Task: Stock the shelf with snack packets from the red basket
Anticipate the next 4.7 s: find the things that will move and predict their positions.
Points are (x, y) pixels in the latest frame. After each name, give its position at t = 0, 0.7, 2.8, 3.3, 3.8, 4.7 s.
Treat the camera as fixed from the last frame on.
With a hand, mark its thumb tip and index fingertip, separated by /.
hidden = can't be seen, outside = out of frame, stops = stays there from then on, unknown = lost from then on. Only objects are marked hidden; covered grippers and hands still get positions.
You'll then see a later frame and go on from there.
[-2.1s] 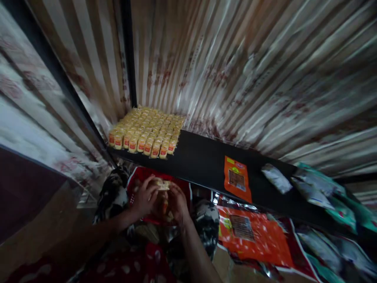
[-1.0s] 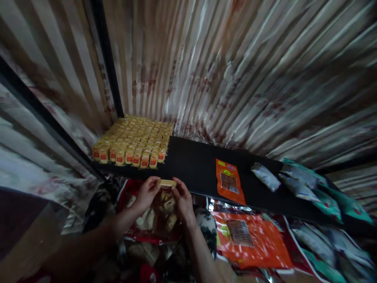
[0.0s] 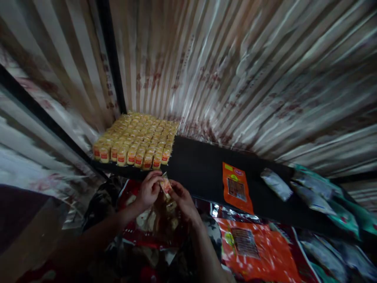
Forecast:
small yellow snack packet with red label: (166, 186) (167, 161) (164, 162) stops
left hand: (156, 184)/(165, 182) (158, 182)/(165, 174) (160, 209)/(163, 199) (162, 212)/(163, 202) (158, 212)/(161, 200) (160, 202)/(156, 199)
right hand: (169, 191)/(168, 182) (167, 167)/(170, 163) unknown

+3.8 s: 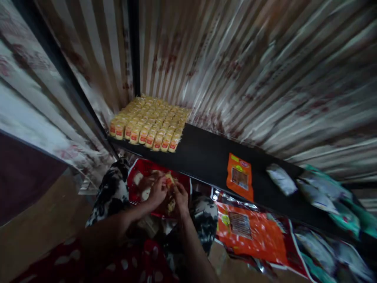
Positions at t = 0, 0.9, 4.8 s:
small yellow snack packet with red label: (169, 180) (171, 173) (191, 120)
left hand: (164, 188)/(168, 179) (169, 176)/(165, 174) (180, 187)/(182, 184)

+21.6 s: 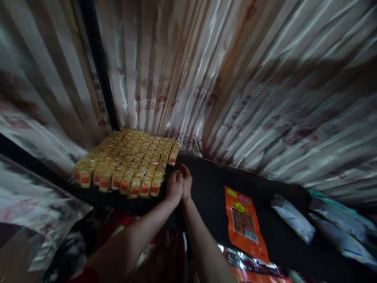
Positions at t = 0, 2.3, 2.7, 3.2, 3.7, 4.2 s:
small yellow snack packet with red label: hidden (156, 232) (153, 246) (165, 236) (181, 209) (176, 168)
left hand: (184, 173)/(185, 168) (151, 231)/(152, 233) (149, 232)/(148, 244) (160, 256)/(159, 244) (173, 224)/(169, 217) (179, 186)/(176, 177)

